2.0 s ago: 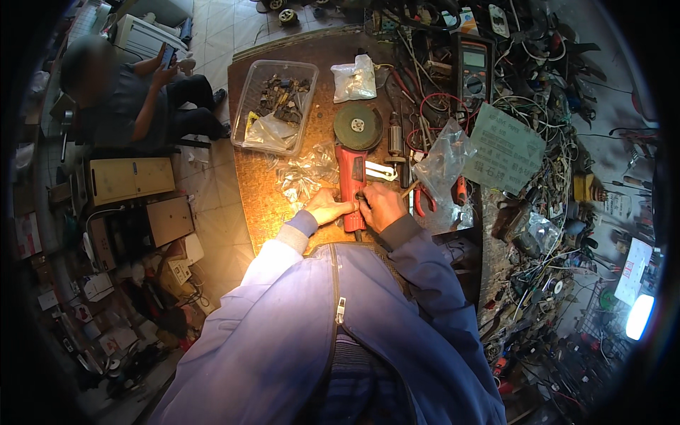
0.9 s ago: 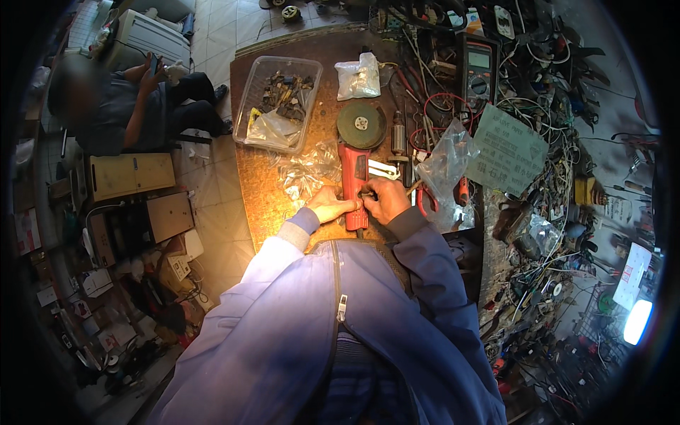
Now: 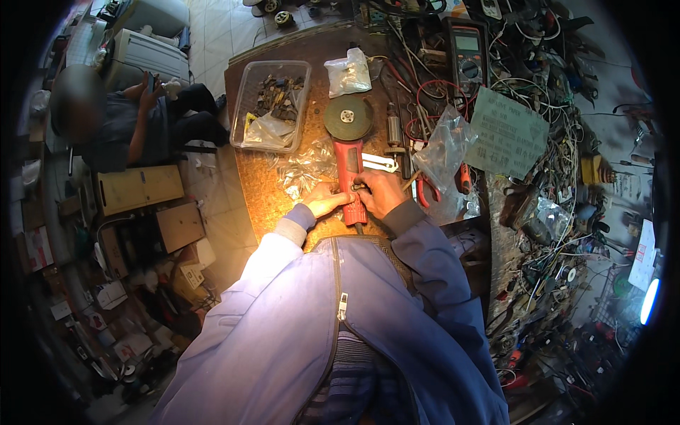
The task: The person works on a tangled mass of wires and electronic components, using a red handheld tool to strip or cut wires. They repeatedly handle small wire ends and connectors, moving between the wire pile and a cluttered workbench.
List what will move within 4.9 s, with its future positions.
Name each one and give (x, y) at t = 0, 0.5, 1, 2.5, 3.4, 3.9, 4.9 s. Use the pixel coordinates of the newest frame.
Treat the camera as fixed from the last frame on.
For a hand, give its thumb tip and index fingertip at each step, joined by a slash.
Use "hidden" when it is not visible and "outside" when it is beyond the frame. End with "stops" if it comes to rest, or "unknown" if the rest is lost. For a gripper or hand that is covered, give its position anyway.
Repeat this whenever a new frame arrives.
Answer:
small carbon brush with spring: hidden hidden hidden hidden hidden (383, 188) (358, 215)
left hand: (354, 197)/(346, 194) (353, 197)/(347, 195) (355, 199)/(349, 195) (356, 203)/(352, 195) (359, 203)/(355, 194) (375, 202)/(356, 198) (357, 220)/(350, 209)
right hand: (363, 191)/(359, 179) (359, 191)/(358, 183) (363, 191)/(362, 182) (362, 196)/(362, 186) (366, 191)/(365, 183) (392, 185)/(386, 187) (370, 209)/(355, 208)

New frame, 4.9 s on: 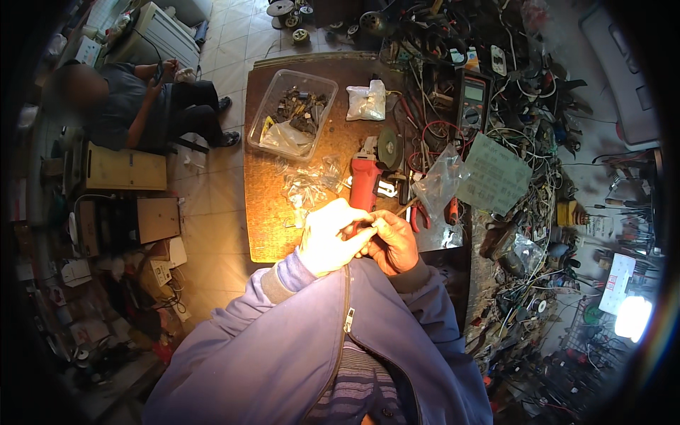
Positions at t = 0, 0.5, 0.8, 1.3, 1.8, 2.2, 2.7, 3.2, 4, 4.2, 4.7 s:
left hand: (371, 229)/(366, 218) (358, 221)/(364, 218) (359, 220)/(366, 217) (362, 217)/(368, 216) (366, 220)/(368, 218) (366, 220)/(368, 222) (351, 212)/(362, 196) (356, 214)/(362, 198) (351, 211)/(354, 199) (356, 216)/(357, 201) (364, 227)/(367, 216)
right hand: (381, 221)/(367, 219) (372, 231)/(374, 220) (371, 230)/(377, 219) (374, 228)/(379, 217) (371, 230)/(375, 218) (371, 231)/(374, 222) (383, 222)/(384, 213) (379, 223)/(381, 212) (380, 224)/(382, 213) (379, 225)/(381, 214) (374, 230)/(376, 218)

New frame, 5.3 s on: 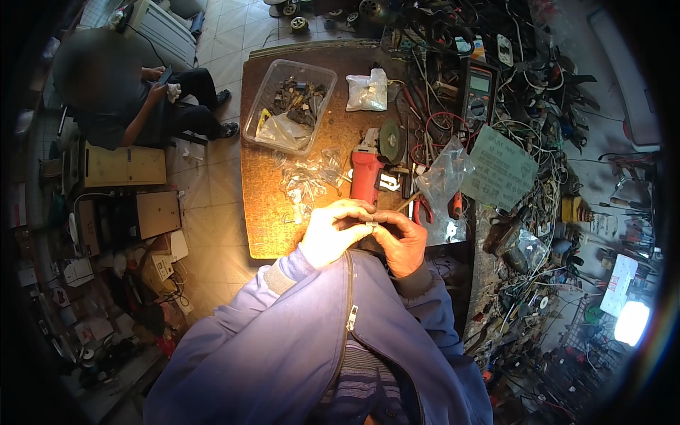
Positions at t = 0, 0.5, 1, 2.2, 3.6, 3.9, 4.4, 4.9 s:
small carbon brush with spring: (373, 223) (373, 225) (371, 223) (367, 223) (367, 222) (350, 226) (271, 230) (209, 231)
left hand: (368, 230)/(368, 220) (368, 233)/(368, 220) (365, 231)/(366, 221) (361, 222)/(361, 215) (362, 221)/(362, 219) (347, 225)/(346, 224) (297, 228)/(301, 229) (185, 226)/(190, 216)
right hand: (373, 231)/(375, 218) (372, 231)/(373, 220) (374, 232)/(374, 219) (369, 230)/(367, 218) (371, 228)/(374, 219) (352, 232)/(356, 224) (297, 233)/(304, 227) (210, 237)/(213, 231)

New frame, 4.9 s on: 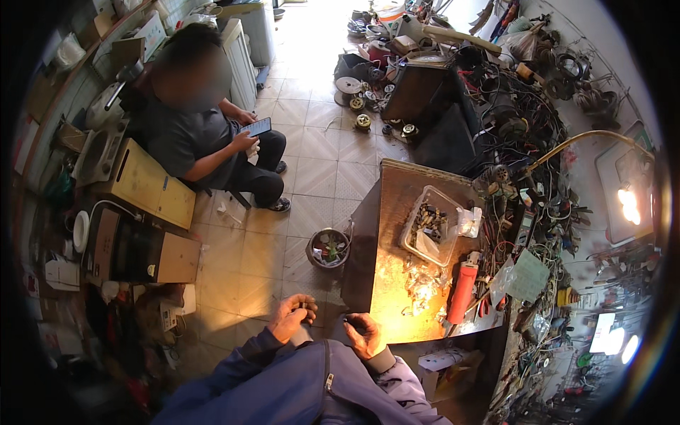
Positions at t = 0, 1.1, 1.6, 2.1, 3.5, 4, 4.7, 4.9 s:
small carbon brush with spring: (344, 319) (372, 181) (397, 131) (441, 121) hidden hidden hidden hidden
left hand: (306, 310)/(313, 301) (343, 169)/(345, 175) (372, 96)/(372, 103) (419, 88)/(418, 93) (481, 119)/(478, 123) (477, 100)/(475, 105) (467, 91)/(463, 93) (468, 90)/(464, 93)
right hand: (346, 325)/(349, 319) (372, 182)/(376, 183) (397, 130)/(399, 134) (441, 121)/(442, 126) (479, 136)/(477, 138) (488, 136)/(486, 139) (489, 133)/(488, 135) (481, 124)/(480, 125)

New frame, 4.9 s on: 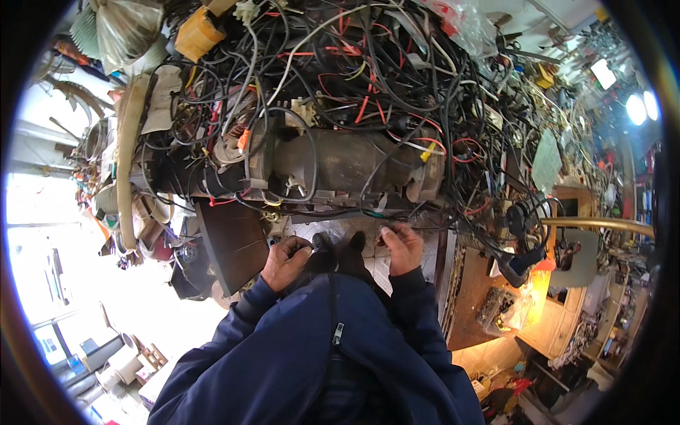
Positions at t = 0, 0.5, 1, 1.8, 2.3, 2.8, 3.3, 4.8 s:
small carbon brush with spring: hidden (294, 208) (274, 197) stops
left hand: (307, 249)/(308, 251) (266, 199)/(263, 190) (263, 202)/(268, 191) stops
right hand: (386, 230)/(385, 228) (300, 208)/(301, 206) (287, 197)/(285, 198) (284, 193)/(283, 193) (287, 195)/(285, 193) (285, 197)/(284, 194) (284, 196)/(283, 189) (284, 191)/(283, 188)

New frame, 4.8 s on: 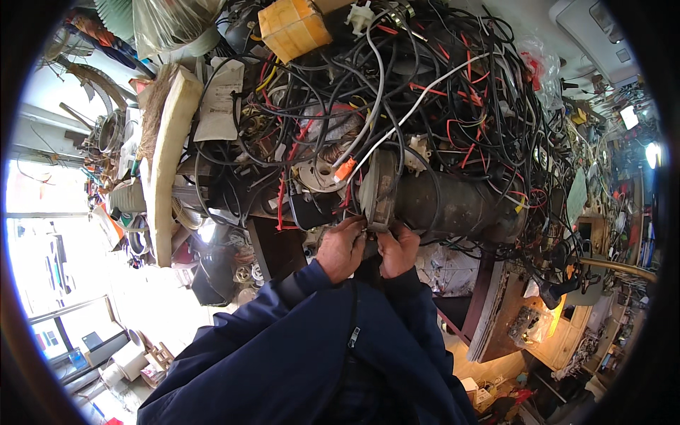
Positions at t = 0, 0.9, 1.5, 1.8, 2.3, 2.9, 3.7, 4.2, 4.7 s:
small carbon brush with spring: (370, 231) (355, 224) (358, 236) (358, 232) (365, 226) stops
left hand: (361, 237)/(364, 225) (349, 228)/(358, 223) (351, 238)/(356, 225) (351, 233)/(352, 223) (361, 225)/(361, 221) stops
right hand: (379, 226)/(376, 223) (386, 235)/(382, 234) (389, 241)/(386, 241) (390, 241)/(388, 240) (370, 249)/(373, 244) stops

